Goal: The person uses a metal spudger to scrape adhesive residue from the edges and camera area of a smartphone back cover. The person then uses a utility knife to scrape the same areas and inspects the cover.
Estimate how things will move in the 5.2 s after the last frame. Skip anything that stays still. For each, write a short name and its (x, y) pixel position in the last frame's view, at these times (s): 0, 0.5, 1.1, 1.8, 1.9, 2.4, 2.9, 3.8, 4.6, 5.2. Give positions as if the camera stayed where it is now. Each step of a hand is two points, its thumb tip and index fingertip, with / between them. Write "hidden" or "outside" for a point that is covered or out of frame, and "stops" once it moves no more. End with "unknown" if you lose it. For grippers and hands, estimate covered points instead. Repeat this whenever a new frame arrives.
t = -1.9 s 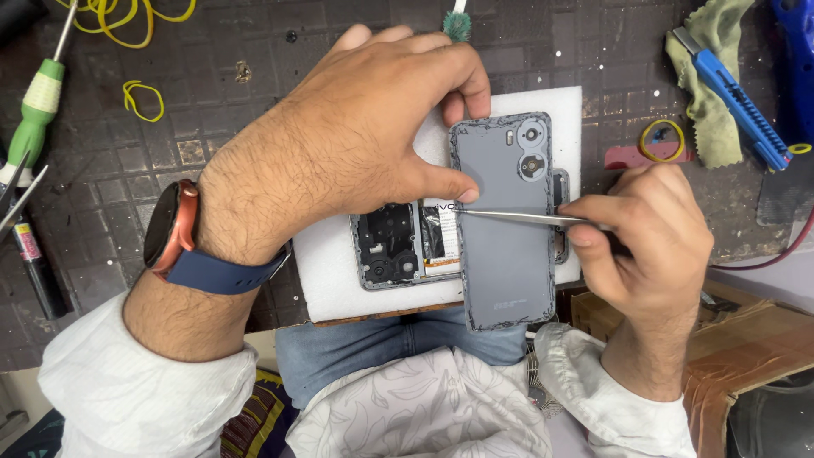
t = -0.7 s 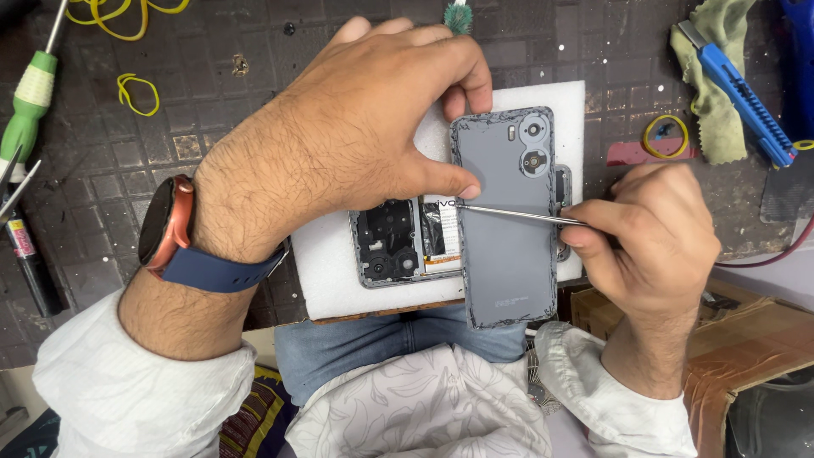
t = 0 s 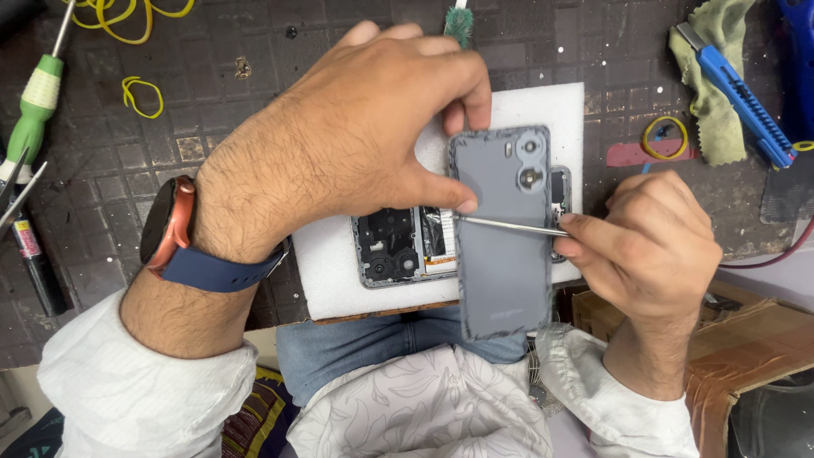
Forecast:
gray smartphone back cover: (502, 234) (504, 244) (505, 241) (503, 243) (502, 242) (503, 243) (502, 243) (502, 243) (508, 259) (504, 256)
left hand: (465, 210)/(465, 131) (476, 196)/(456, 148) (475, 194)/(455, 146) (475, 197)/(455, 148) (474, 198)/(453, 147) (474, 197)/(457, 146) (476, 198)/(458, 147) (477, 197)/(460, 143) (479, 211)/(465, 154) (476, 206)/(467, 150)
right hand: (539, 244)/(572, 212) (542, 247)/(585, 217) (542, 237)/(574, 216) (534, 244)/(569, 216) (535, 249)/(568, 216) (540, 239)/(565, 208) (546, 228)/(573, 210) (536, 238)/(570, 215) (561, 235)/(591, 231) (560, 225)/(584, 226)

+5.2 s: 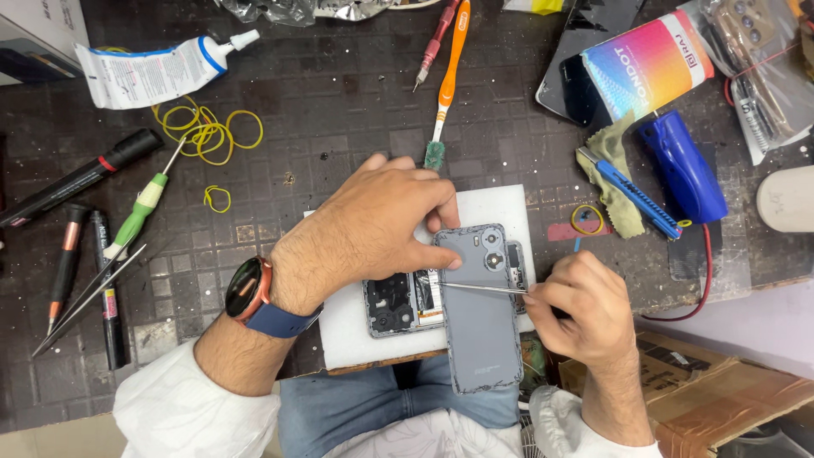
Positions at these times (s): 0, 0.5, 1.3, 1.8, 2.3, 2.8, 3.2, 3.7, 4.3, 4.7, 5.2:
right hand: (525, 286)/(539, 283) (519, 289)/(544, 280) (519, 290)/(537, 277) (520, 289)/(530, 273) (514, 298)/(533, 277) stops

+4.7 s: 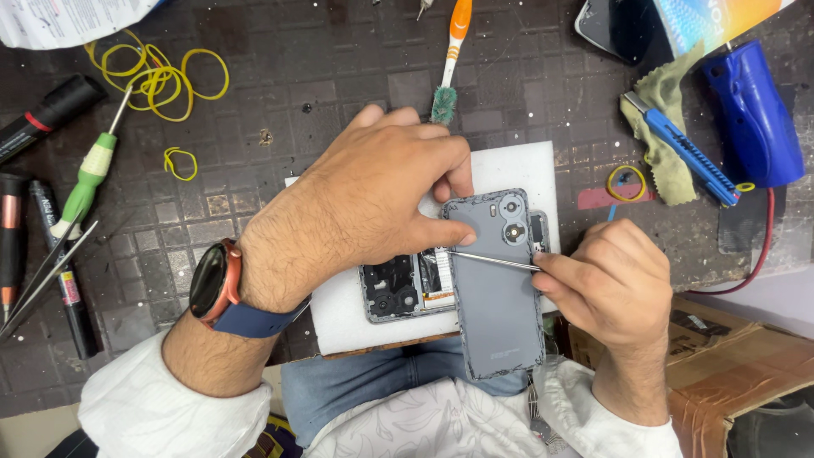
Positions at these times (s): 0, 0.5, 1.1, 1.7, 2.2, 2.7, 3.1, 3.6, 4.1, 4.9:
left hand: (465, 244)/(451, 199) (466, 243)/(452, 199) (467, 244)/(451, 200) (468, 243)/(451, 200) (469, 246)/(451, 200) (470, 242)/(451, 200) (471, 217)/(455, 202) (475, 223)/(450, 211) stops
right hand: (525, 276)/(544, 254) (524, 273)/(545, 250) (528, 274)/(554, 252) (525, 275)/(547, 253) (527, 270)/(550, 252) (529, 267)/(559, 247) (531, 275)/(542, 255) (529, 259)/(543, 245) (523, 273)/(552, 248) (523, 277)/(547, 252)

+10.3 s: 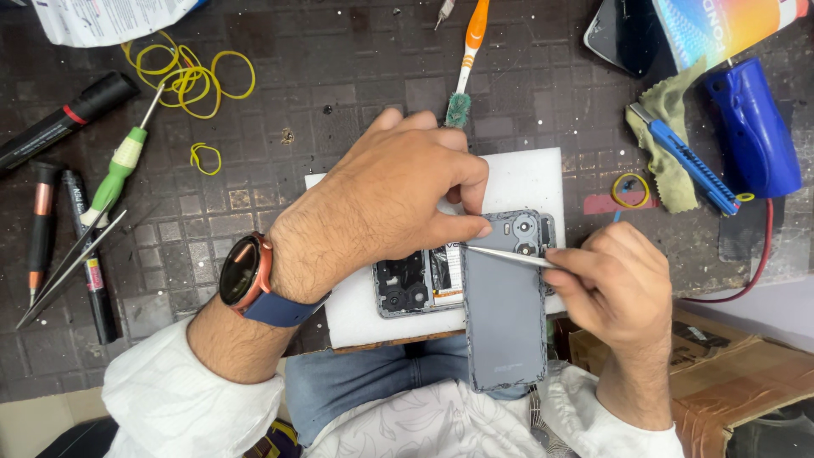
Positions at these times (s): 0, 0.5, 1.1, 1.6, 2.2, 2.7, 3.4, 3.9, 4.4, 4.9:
right hand: (536, 268)/(561, 252) (536, 267)/(559, 253) (535, 276)/(569, 252) (542, 268)/(570, 255) (536, 268)/(561, 253) (541, 263)/(571, 252) (539, 271)/(559, 253) (547, 255)/(565, 250) stops

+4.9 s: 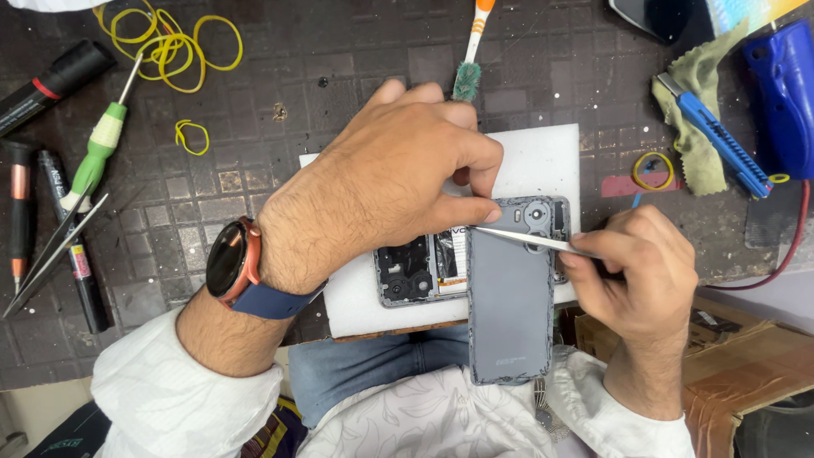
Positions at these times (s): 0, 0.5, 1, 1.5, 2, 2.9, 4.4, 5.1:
gray smartphone back cover: (511, 290) (511, 290) (514, 289) (520, 286) (514, 290) (518, 288) (525, 287) (517, 392)
metal spudger: (539, 242) (539, 244) (535, 245) (537, 242) (536, 234) (538, 236) (541, 232) (528, 348)
left hand: (489, 219)/(466, 204) (493, 217)/(463, 203) (488, 215)/(455, 211) (484, 210)/(453, 208) (485, 215)/(453, 211) (486, 215)/(457, 213) (484, 214)/(455, 212) (478, 339)/(452, 336)
right hand: (557, 242)/(587, 237) (555, 242)/(579, 235) (549, 252)/(567, 233) (549, 246)/(573, 236) (545, 233)/(569, 219) (542, 231)/(572, 221) (532, 237)/(562, 218) (530, 354)/(545, 336)

